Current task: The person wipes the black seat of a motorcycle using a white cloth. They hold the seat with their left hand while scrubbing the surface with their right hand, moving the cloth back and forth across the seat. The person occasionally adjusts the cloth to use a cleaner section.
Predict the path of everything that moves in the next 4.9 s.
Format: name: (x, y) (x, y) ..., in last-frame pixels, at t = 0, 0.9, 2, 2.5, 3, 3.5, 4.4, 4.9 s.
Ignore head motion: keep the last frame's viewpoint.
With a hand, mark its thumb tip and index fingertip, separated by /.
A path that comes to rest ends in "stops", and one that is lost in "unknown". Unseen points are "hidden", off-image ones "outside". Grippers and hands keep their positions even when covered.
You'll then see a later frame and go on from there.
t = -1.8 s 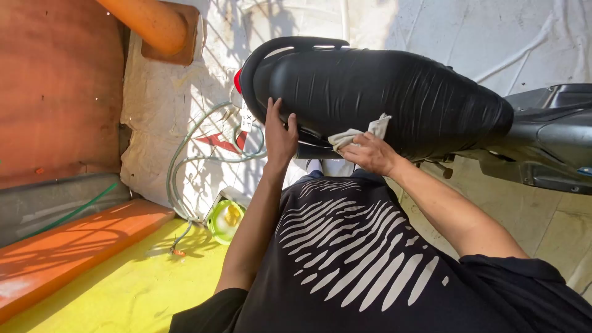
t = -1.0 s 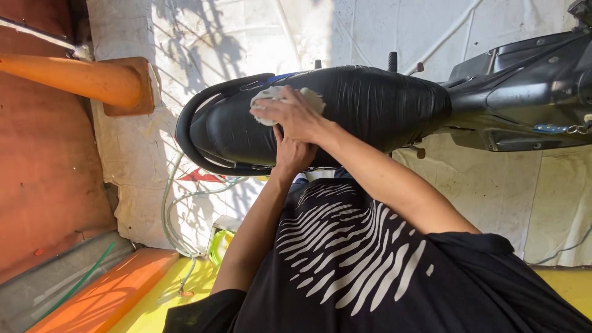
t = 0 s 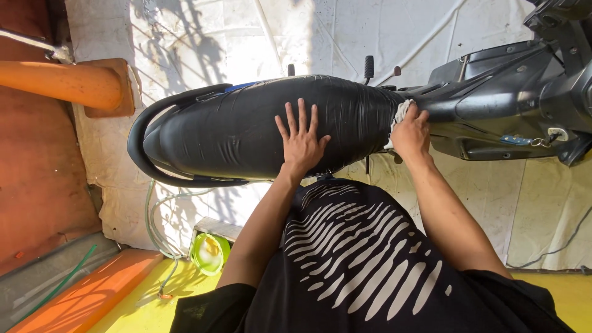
white cloth: (400, 120) (339, 119) (302, 128) (264, 152) (248, 88) (250, 143) (197, 102) (214, 171)
left hand: (329, 139)/(315, 107) (275, 139)/(249, 117) (278, 184)/(271, 159) (131, 161)/(134, 150) (155, 165)/(147, 149) (161, 162)/(155, 147) (123, 167)/(135, 153) (118, 168)/(125, 153)
right hand: (401, 124)/(413, 106) (330, 128)/(328, 121) (298, 114)/(290, 99) (248, 161)/(246, 163) (255, 96)/(243, 87) (250, 133)/(238, 119) (193, 97)/(190, 83) (203, 196)/(204, 197)

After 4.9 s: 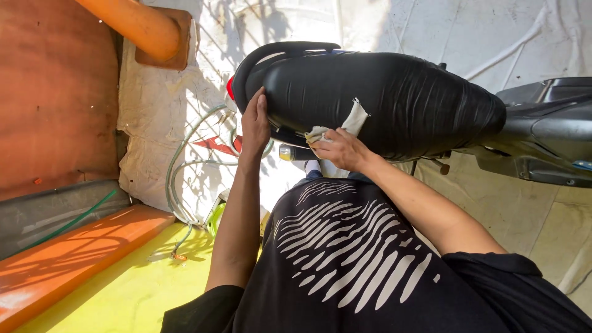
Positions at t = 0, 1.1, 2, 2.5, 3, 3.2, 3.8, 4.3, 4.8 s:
white cloth: (338, 128) (418, 101) (443, 67) (423, 155) (416, 99) (418, 77) (413, 99) (549, 140) (482, 90)
left hand: (263, 97)/(265, 86) (390, 120)/(397, 90) (401, 110)/(395, 80) (402, 109)/(394, 84) (402, 107)/(391, 83) (402, 109)/(390, 83) (407, 113)/(395, 83) (457, 136)/(452, 105) (446, 145)/(453, 115)
right hand: (318, 149)/(317, 151) (403, 108)/(402, 89) (436, 64)/(433, 54) (433, 154)/(426, 144) (409, 108)/(410, 90) (411, 85)/(419, 61) (405, 115)/(403, 103) (560, 129)/(574, 126) (455, 93)/(452, 70)

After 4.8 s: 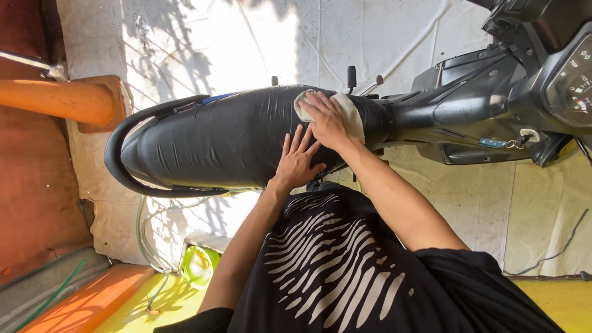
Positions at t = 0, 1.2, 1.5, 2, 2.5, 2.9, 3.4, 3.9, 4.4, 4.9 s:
white cloth: (333, 111) (400, 156) (383, 151) (286, 152) (196, 169) (239, 108) (231, 136) (211, 204) (207, 114) (201, 161)
left hand: (324, 167)/(322, 137) (305, 166)/(308, 146) (286, 170)/(290, 148) (251, 160)/(249, 138) (183, 158)/(169, 142) (189, 160)/(172, 143) (181, 166)/(171, 147) (164, 161)/(166, 146) (162, 160)/(164, 147) (148, 161)/(159, 148)
right hand: (312, 120)/(299, 101) (406, 152)/(416, 140) (368, 160)/(388, 152) (282, 153)/(294, 134) (208, 184)/(205, 174) (241, 114)/(240, 98) (227, 125)/(235, 117) (212, 198)/(208, 195) (207, 122)/(206, 111) (180, 146)/(199, 156)

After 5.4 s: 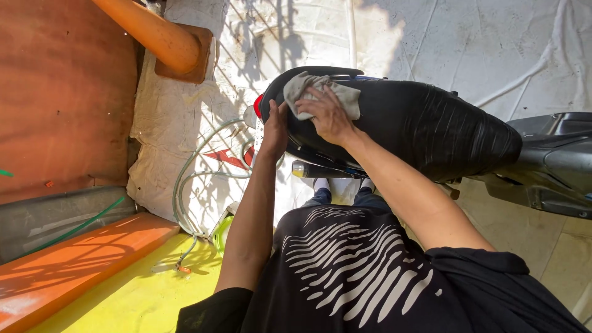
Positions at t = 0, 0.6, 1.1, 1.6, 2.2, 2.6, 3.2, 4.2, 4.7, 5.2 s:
white cloth: (316, 94) (377, 134) (388, 118) (425, 109) (426, 95) (405, 76) (355, 144) (371, 146) (377, 136) (370, 81)
left hand: (271, 96)/(294, 91) (375, 135)/(371, 118) (380, 95)/(392, 96) (325, 82)/(306, 72) (323, 109)/(301, 92) (309, 97)/(301, 89) (284, 93)/(287, 91) (311, 106)/(307, 96) (308, 104)/(308, 95) (320, 107)/(310, 93)
right hand: (306, 113)/(300, 112) (421, 98)/(409, 81) (425, 113)/(410, 99) (426, 109)/(428, 102) (425, 109)/(433, 92) (399, 73)/(397, 65) (357, 161)/(343, 154) (387, 140)/(381, 137) (358, 146)/(346, 146) (357, 94)/(358, 96)

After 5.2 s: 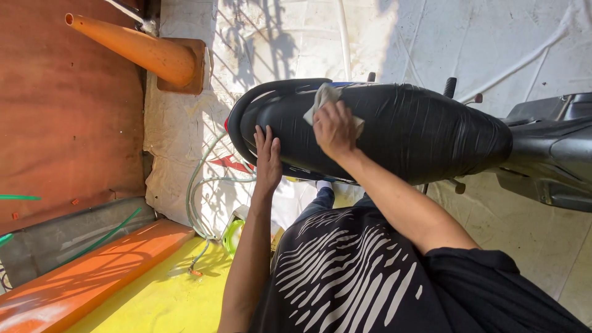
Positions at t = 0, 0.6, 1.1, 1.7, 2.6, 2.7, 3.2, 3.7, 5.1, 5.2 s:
white cloth: (328, 104) (291, 119) (459, 104) (483, 101) (383, 150) (396, 188) (388, 87) (415, 111) (328, 151) (337, 156)
left hand: (277, 139)/(269, 124) (285, 137)/(276, 121) (352, 139)/(330, 115) (445, 179)/(447, 159) (372, 139)/(350, 118) (370, 138)/(348, 117) (366, 139)/(360, 123) (297, 127)/(290, 117) (278, 130)/(277, 118) (279, 130)/(278, 119)
right hand: (317, 119)/(318, 121) (292, 109)/(280, 102) (473, 98)/(475, 97) (475, 115)/(486, 106) (396, 165)/(386, 158) (403, 188)/(393, 187) (385, 104)/(389, 100) (414, 126)/(411, 89) (337, 165)/(339, 157) (342, 166)/(343, 157)

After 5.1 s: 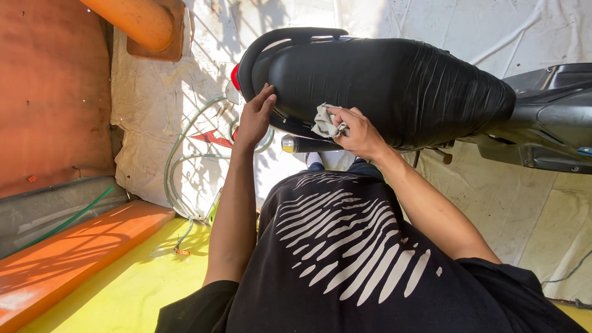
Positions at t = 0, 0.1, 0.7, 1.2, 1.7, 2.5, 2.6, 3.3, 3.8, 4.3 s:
white cloth: (327, 122) (336, 129) (387, 67) (324, 82) (400, 34) (407, 151) (451, 157) (508, 48) (463, 117) (471, 26)
left hand: (273, 95)/(272, 84) (274, 96)/(273, 85) (273, 97)/(272, 88) (274, 94)/(273, 86) (272, 93)/(273, 85) (261, 88)/(242, 80) (276, 92)/(254, 78) (424, 117)/(412, 85) (428, 123)/(414, 86) (434, 132)/(411, 88)
right hand: (335, 138)/(338, 129) (341, 139)/(342, 129) (390, 65)/(387, 56) (316, 90)/(304, 77) (407, 31)/(410, 11) (399, 166)/(393, 160) (430, 170)/(424, 157) (508, 46)/(511, 25) (462, 111)/(455, 107) (469, 20)/(479, 11)

